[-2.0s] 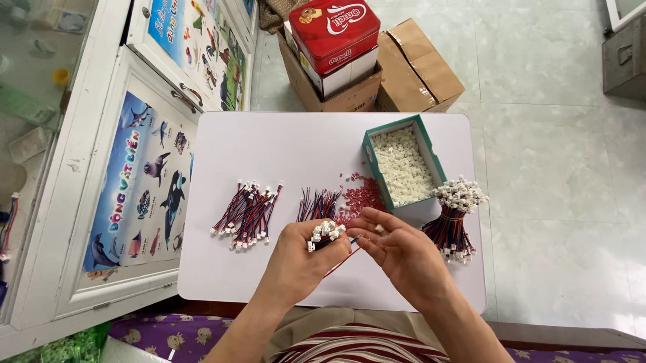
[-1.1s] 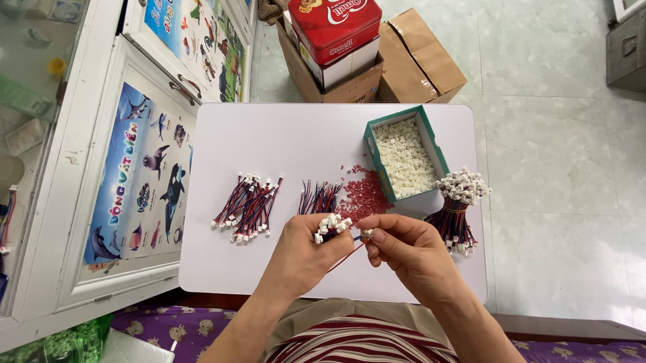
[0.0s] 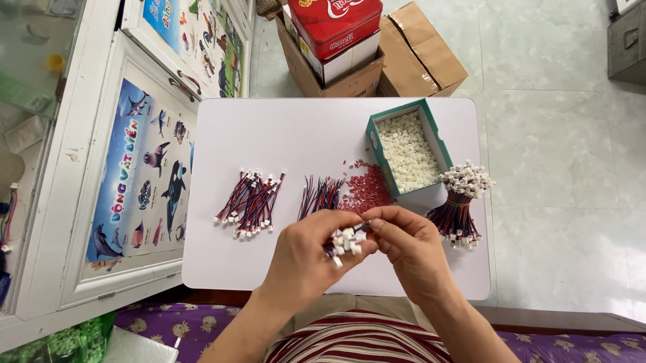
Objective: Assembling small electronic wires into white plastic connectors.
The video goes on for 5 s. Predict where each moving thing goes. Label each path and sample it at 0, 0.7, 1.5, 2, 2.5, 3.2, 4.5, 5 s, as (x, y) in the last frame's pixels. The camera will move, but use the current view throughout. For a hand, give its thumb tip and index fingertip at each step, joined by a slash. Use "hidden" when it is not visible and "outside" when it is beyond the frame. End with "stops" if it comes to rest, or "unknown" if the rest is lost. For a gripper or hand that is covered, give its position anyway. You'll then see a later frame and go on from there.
bundle of red and blue wires with white connectors: (344, 243) (332, 216) (308, 218) (285, 221) (282, 216) (308, 217) (317, 211) (316, 213)
red and blue wire lead: hidden hidden hidden hidden hidden (331, 188) (331, 244) (341, 222)
handful of white plastic connectors: hidden hidden hidden hidden (417, 138) hidden hidden (373, 235)
left hand: (370, 246)/(358, 223) (352, 232)/(341, 238) (322, 211)/(327, 220) (293, 228)/(280, 226) (295, 223)/(293, 231) (329, 221)/(327, 220) (339, 222)/(343, 223) (339, 218)/(340, 223)
right hand: (379, 222)/(368, 215) (375, 229)/(363, 221) (411, 184)/(394, 166) (402, 165)/(396, 161) (419, 127)/(413, 129) (334, 231)/(329, 233) (360, 203)/(350, 212) (369, 213)/(350, 198)

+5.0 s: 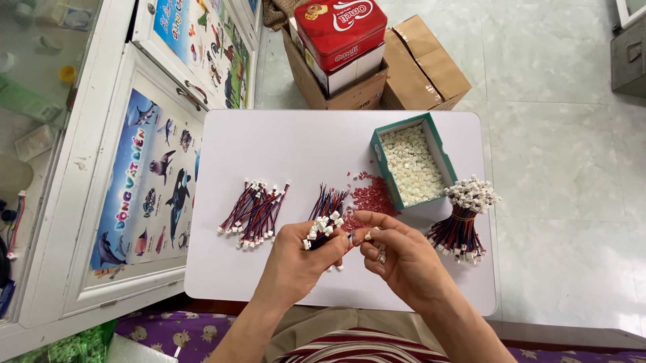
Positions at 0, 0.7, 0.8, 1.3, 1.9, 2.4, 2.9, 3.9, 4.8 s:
bundle of red and blue wires with white connectors: (322, 232) (331, 236) (330, 237) (332, 235) (329, 229) (342, 249) (333, 231) (295, 220) (307, 232)
red and blue wire lead: (348, 242) (341, 271) (341, 272) (348, 265) (344, 259) (362, 238) (340, 269) hidden hidden
handful of white plastic connectors: (381, 255) hidden hidden hidden hidden hidden hidden (392, 244) hidden
left hand: (346, 238)/(347, 243) (352, 253)/(354, 260) (352, 254)/(354, 262) (351, 251)/(351, 262) (349, 244)/(350, 256) (353, 254)/(349, 237) (346, 250)/(335, 251) (306, 217)/(313, 218) (331, 239)/(329, 236)
right hand: (376, 232)/(356, 216) (375, 231)/(367, 235) (378, 234)/(369, 230) (376, 242)/(364, 236) (369, 242)/(361, 234) (371, 234)/(363, 228) (371, 240)/(361, 233) (379, 221)/(367, 219) (338, 253)/(331, 256)

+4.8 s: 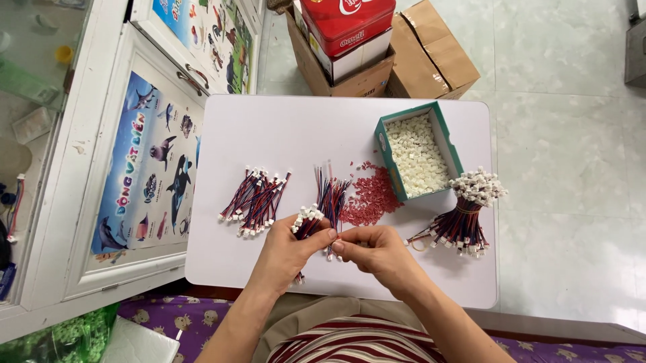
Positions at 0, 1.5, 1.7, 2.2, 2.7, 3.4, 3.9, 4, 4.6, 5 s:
bundle of red and blue wires with white connectors: (306, 224) (315, 223) (321, 227) (326, 226) (328, 226) (326, 232) (330, 224) (330, 225) (280, 210) (307, 217)
red and blue wire lead: (332, 210) (334, 261) (334, 268) (336, 271) (334, 270) (355, 238) (341, 270) (343, 274) hidden hidden
handful of white plastic connectors: hidden (375, 246) (380, 247) (388, 261) hidden hidden hidden hidden (394, 242) (392, 243)
left hand: (331, 232)/(329, 228) (340, 235)/(342, 241) (345, 240)/(347, 247) (350, 243)/(352, 249) (351, 244)/(351, 252) (347, 239)/(336, 244) (348, 248)/(342, 253) (349, 250)/(344, 253) (295, 205)/(299, 206) (313, 222)/(304, 221)
right hand: (337, 246)/(330, 248) (376, 231)/(355, 212) (383, 222)/(368, 219) (374, 237)/(359, 224) (373, 240)/(364, 231) (372, 232)/(365, 225) (371, 235)/(362, 226) (370, 236)/(361, 228) (379, 219)/(367, 209) (383, 214)/(370, 212)

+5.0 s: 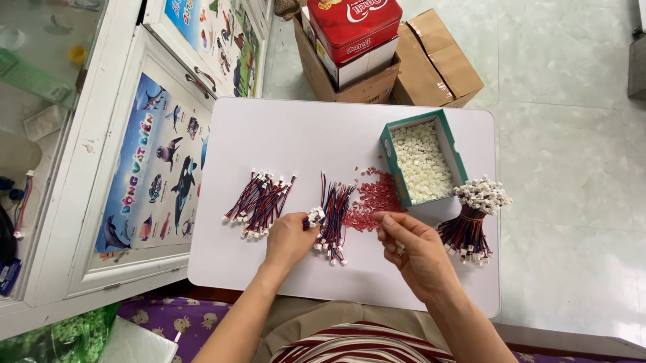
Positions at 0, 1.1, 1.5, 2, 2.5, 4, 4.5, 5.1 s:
bundle of red and blue wires with white connectors: (312, 220) (310, 197) (327, 220) (326, 221) (330, 226) (349, 238) (338, 228) (337, 232)
red and blue wire lead: hidden (333, 242) (345, 259) (338, 260) (338, 264) (364, 265) (339, 273) (341, 272)
handful of white plastic connectors: (399, 247) hidden hidden hidden (382, 242) hidden hidden hidden
left hand: (319, 225)/(309, 224) (332, 201)/(335, 204) (357, 230)/(361, 236) (352, 232)/(354, 236) (353, 239)/(355, 243) (358, 260)/(354, 265) (362, 251)/(362, 255) (362, 246)/(361, 255)
right hand: (390, 218)/(377, 216) (335, 278)/(333, 279) (375, 223)/(365, 223) (370, 223)/(361, 225) (382, 220)/(360, 222) (384, 245)/(373, 241) (380, 246)/(370, 236) (379, 244)/(369, 235)

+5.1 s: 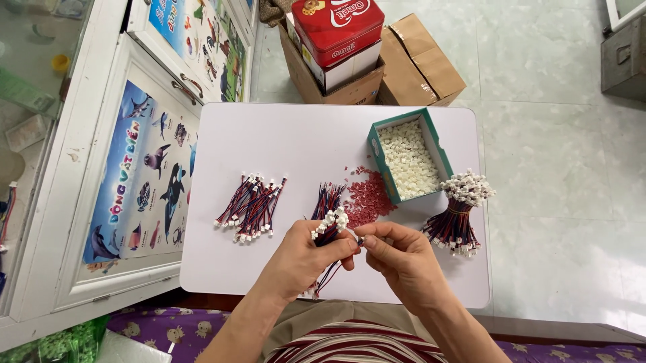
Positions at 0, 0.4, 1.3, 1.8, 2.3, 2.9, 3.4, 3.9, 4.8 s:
bundle of red and blue wires with white connectors: (328, 228) (329, 231) (339, 224) (343, 223) (318, 220) (300, 225) (307, 232) (301, 227) (324, 226)
red and blue wire lead: (334, 268) (358, 235) (360, 240) (360, 238) hidden hidden hidden hidden hidden
red and blue wire lead: hidden hidden hidden hidden hidden hidden (333, 218) (353, 218) (354, 217)
left hand: (353, 241)/(353, 250) (351, 237)/(340, 241) (352, 240)/(341, 241) (355, 239)/(346, 239) (332, 230)/(330, 229) (310, 233)/(301, 233) (331, 242)/(322, 248) (326, 228)/(328, 233) (352, 235)/(350, 235)
right hand: (370, 239)/(360, 231) (373, 231)/(366, 224) (373, 235)/(364, 228) (373, 236)/(364, 228) (362, 230)/(352, 223) (364, 231)/(350, 232) (339, 241)/(329, 247) (372, 248)/(359, 254) (355, 258)/(353, 261)

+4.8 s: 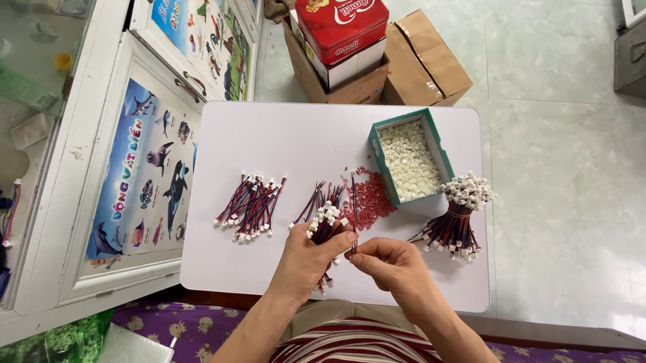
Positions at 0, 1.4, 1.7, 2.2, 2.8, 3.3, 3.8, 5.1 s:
bundle of red and blue wires with white connectors: (324, 226) (324, 219) (330, 226) (331, 232) (329, 229) (322, 227) (318, 229) (268, 209)
red and blue wire lead: (354, 217) (339, 253) (334, 269) (333, 275) (329, 276) (335, 262) (339, 265) hidden
handful of white plastic connectors: hidden (381, 250) (378, 252) (388, 264) hidden hidden (383, 254) (397, 248)
left hand: (352, 235)/(351, 234) (351, 232)/(350, 235) (351, 242)/(352, 243) (354, 252)/(354, 257) (351, 253)/(351, 259) (347, 237)/(351, 242) (346, 239)/(346, 241) (296, 214)/(286, 227)
right hand: (356, 257)/(353, 261) (382, 241)/(365, 222) (380, 233)/(358, 221) (376, 242)/(368, 239) (374, 244)/(366, 241) (368, 238)/(362, 235) (377, 229)/(369, 227) (390, 219)/(378, 219)

